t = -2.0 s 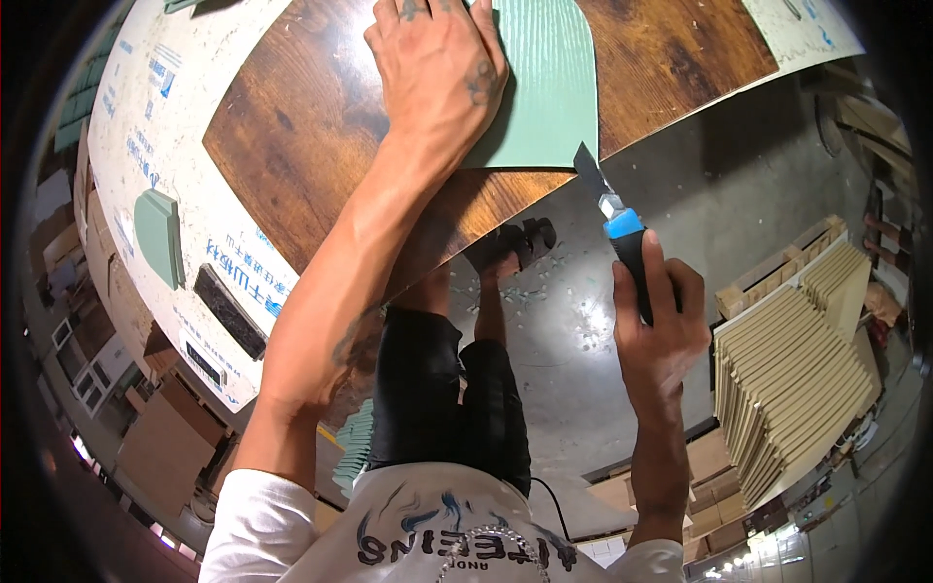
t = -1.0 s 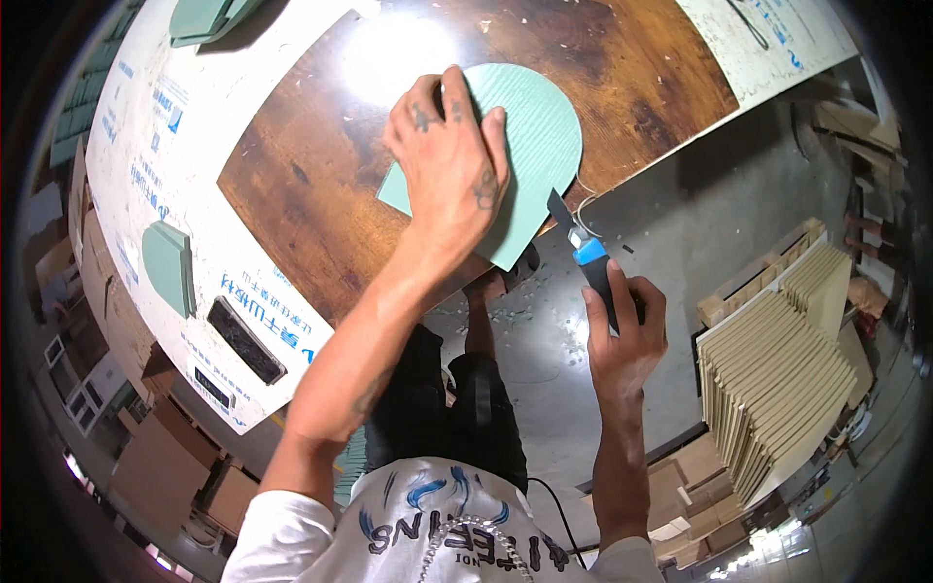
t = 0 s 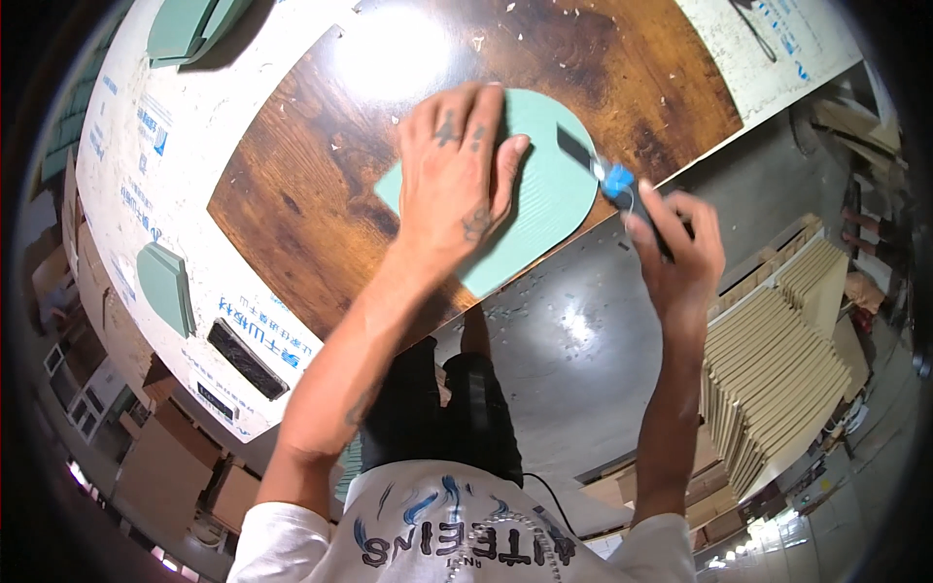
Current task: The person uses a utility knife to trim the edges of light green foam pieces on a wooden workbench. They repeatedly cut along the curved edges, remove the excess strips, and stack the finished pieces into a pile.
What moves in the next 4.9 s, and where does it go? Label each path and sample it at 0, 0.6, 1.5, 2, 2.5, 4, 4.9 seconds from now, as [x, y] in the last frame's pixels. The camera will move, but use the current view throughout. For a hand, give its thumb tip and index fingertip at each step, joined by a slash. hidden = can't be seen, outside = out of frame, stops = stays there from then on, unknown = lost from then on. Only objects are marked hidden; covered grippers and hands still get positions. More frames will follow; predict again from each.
blue and black utility knife: [620, 185] [616, 198] [607, 154] [617, 211] [555, 82] [631, 335] [622, 274]
light green arch-shaped panel: [496, 185] [490, 174] [480, 156] [488, 149] [481, 149] [482, 162] [431, 177]
left hand: [523, 140]/[505, 89] [482, 132]/[470, 97] [485, 115]/[433, 67] [462, 91]/[423, 73] [461, 95]/[429, 70] [514, 149]/[480, 80] [392, 187]/[330, 153]
right hand: [625, 226]/[640, 189] [621, 234]/[638, 199] [619, 192]/[634, 155] [619, 243]/[635, 210] [574, 112]/[584, 79] [609, 327]/[606, 331] [605, 314]/[626, 274]

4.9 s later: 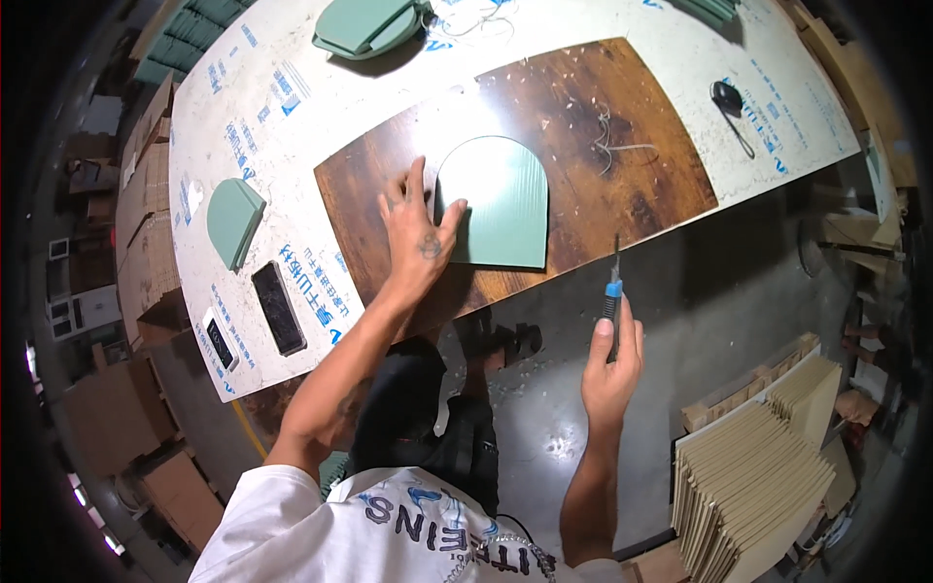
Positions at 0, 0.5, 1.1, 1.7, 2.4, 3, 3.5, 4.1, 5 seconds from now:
blue and black utility knife: [612, 296] [561, 312] [568, 266] [569, 264] [572, 190] [588, 241] [575, 192] [597, 244] [553, 166]
light green arch-shaped panel: [491, 204] [493, 205] [497, 209] [486, 215] [484, 208] [482, 198] [477, 203] [474, 203] [469, 205]
left hand: [465, 201]/[430, 166] [505, 156]/[485, 135] [496, 159]/[486, 133] [510, 162]/[498, 137] [492, 167]/[478, 138] [485, 155]/[472, 139] [488, 164]/[487, 145] [458, 196]/[449, 168] [465, 205]/[462, 187]
right hand: [596, 323]/[616, 300] [557, 343]/[578, 323] [568, 297]/[584, 268] [572, 286]/[588, 262] [577, 215]/[593, 193] [591, 267]/[606, 244] [583, 218]/[597, 192] [600, 265]/[612, 240] [565, 179]/[563, 149]

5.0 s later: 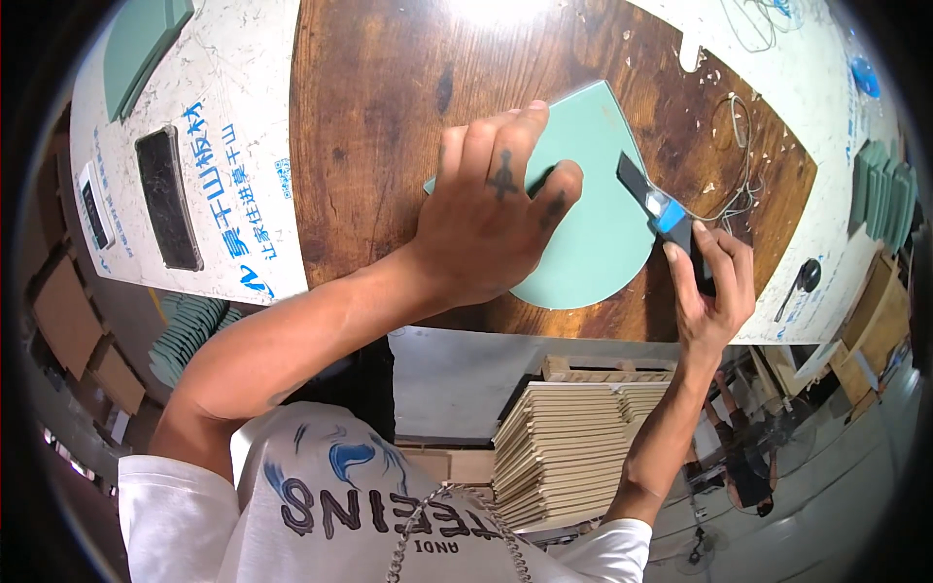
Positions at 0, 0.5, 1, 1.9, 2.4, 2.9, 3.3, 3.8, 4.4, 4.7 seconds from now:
blue and black utility knife: [671, 220] [699, 44] [657, 330] [686, 410] outside outside outside outside outside outside
light green arch-shaped panel: [554, 200] [566, 205] [564, 218] [587, 386] outside outside outside outside outside outside
left hand: [543, 185]/[566, 171] [549, 193]/[579, 177] [552, 223]/[585, 171] [491, 344]/[484, 293] outside unknown
right hand: [667, 245]/[699, 224] [709, 75]/[722, 61] [610, 327]/[610, 337] [637, 413]/[652, 402] outside outside unknown

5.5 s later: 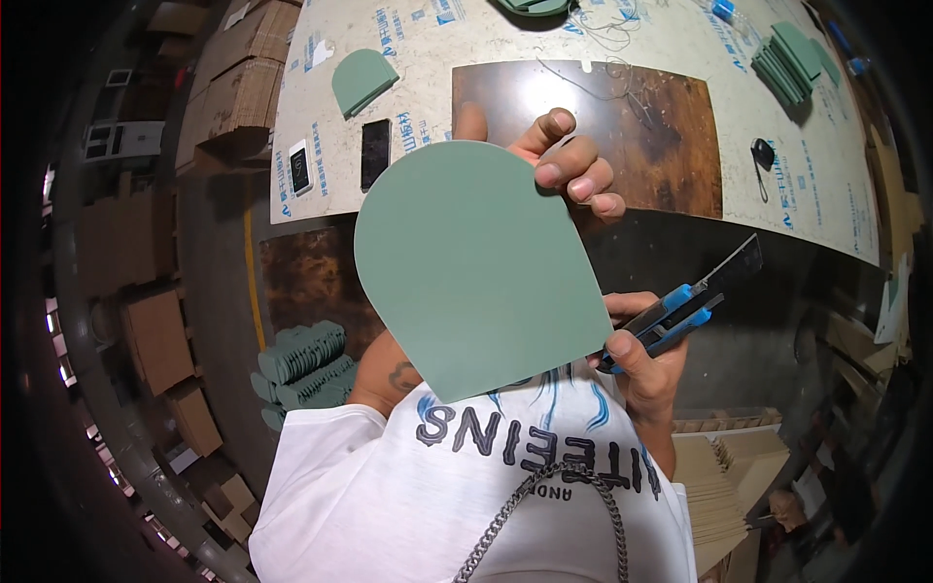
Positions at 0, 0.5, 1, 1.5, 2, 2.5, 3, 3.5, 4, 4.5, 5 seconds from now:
blue and black utility knife: [675, 312] [670, 308] [657, 304] [659, 302] [677, 317] [673, 307] [653, 296] [653, 297] [654, 304] [658, 292] [736, 305]
light green arch-shaped panel: [478, 270] [473, 269] [463, 262] [475, 265] [493, 271] [513, 284] [507, 287] [499, 286] [573, 250] [569, 281] [611, 288]
left hand: [458, 104]/[561, 117] [450, 112]/[545, 120] [487, 110]/[563, 139] [494, 109]/[579, 146] [514, 105]/[610, 159] [508, 100]/[607, 160] [520, 108]/[597, 173] [509, 111]/[567, 163] [509, 135]/[554, 172] [509, 162]/[541, 206] [502, 212]/[531, 179]
right hand: [609, 337]/[599, 299] [623, 329]/[593, 299] [607, 319]/[591, 304] [610, 325]/[593, 304] [623, 348]/[604, 309] [634, 343]/[609, 306] [615, 329]/[604, 312] [615, 326]/[601, 313] [601, 333]/[618, 282] [611, 308]/[629, 272] [697, 327]/[687, 281]

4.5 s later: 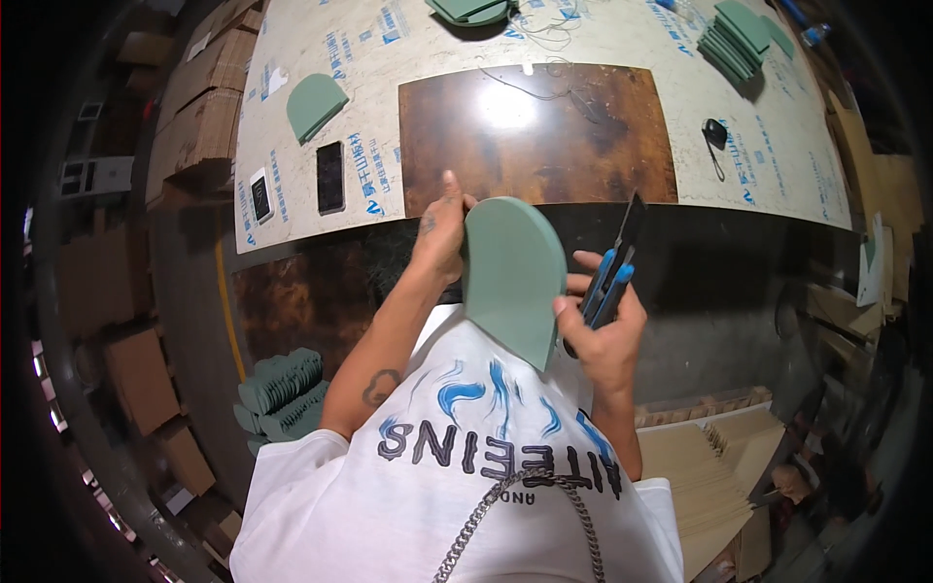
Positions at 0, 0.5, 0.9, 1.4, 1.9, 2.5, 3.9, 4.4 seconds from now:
blue and black utility knife: [608, 278] [688, 278] [691, 287] [687, 284] [707, 278] [741, 218] outside [585, 6]
light green arch-shaped panel: [515, 278] [541, 276] [519, 268] [526, 263] [584, 193] [590, 195] outside outside
left hand: [449, 170]/[485, 209] [426, 214]/[458, 181] [399, 204]/[431, 172] [413, 195]/[439, 165] [451, 163]/[476, 139] [466, 231]/[476, 194] [520, 125]/[496, 106] [519, 125]/[496, 104]
right hand: [560, 301]/[577, 263] [645, 305]/[632, 262] [638, 323]/[631, 270] [642, 312]/[629, 265] [669, 283]/[659, 252] [704, 210]/[690, 195] outside outside

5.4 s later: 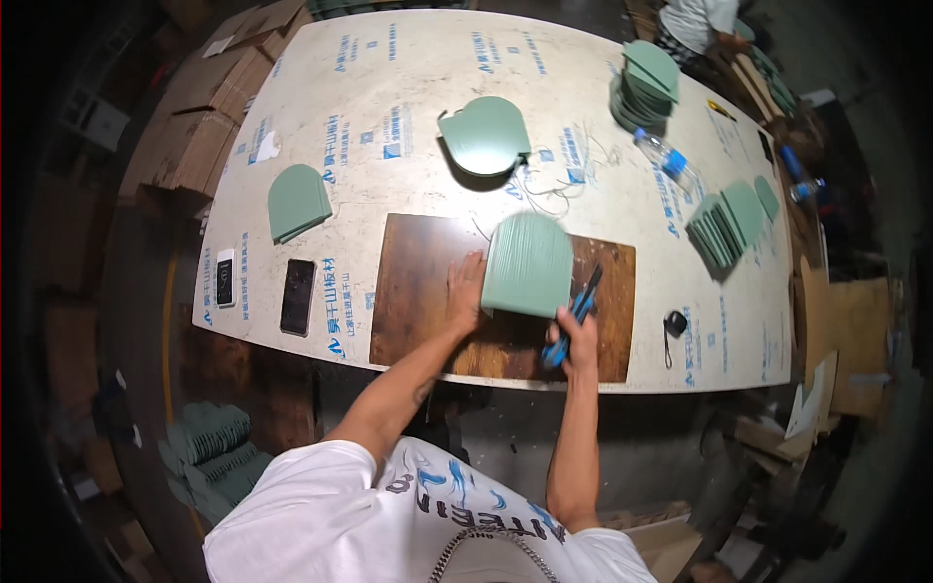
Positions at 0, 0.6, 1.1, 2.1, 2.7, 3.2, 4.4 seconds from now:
blue and black utility knife: [577, 312] [551, 430] [498, 449] [515, 444] [511, 447] [509, 447] [577, 420]
light green arch-shaped panel: [528, 265] [505, 379] [488, 382] [499, 369] [497, 371] [497, 370] [510, 387]
left hand: [493, 287]/[489, 261] [516, 361]/[520, 337] [507, 365]/[513, 348] [520, 360]/[523, 334] [520, 361]/[525, 331] [520, 359]/[525, 329] [524, 357]/[510, 350]
right hand: [566, 311]/[568, 315] [545, 421]/[539, 422] [499, 439]/[495, 435] [511, 440]/[515, 441] [506, 442]/[510, 450] [505, 440]/[510, 444] [566, 402]/[561, 403]

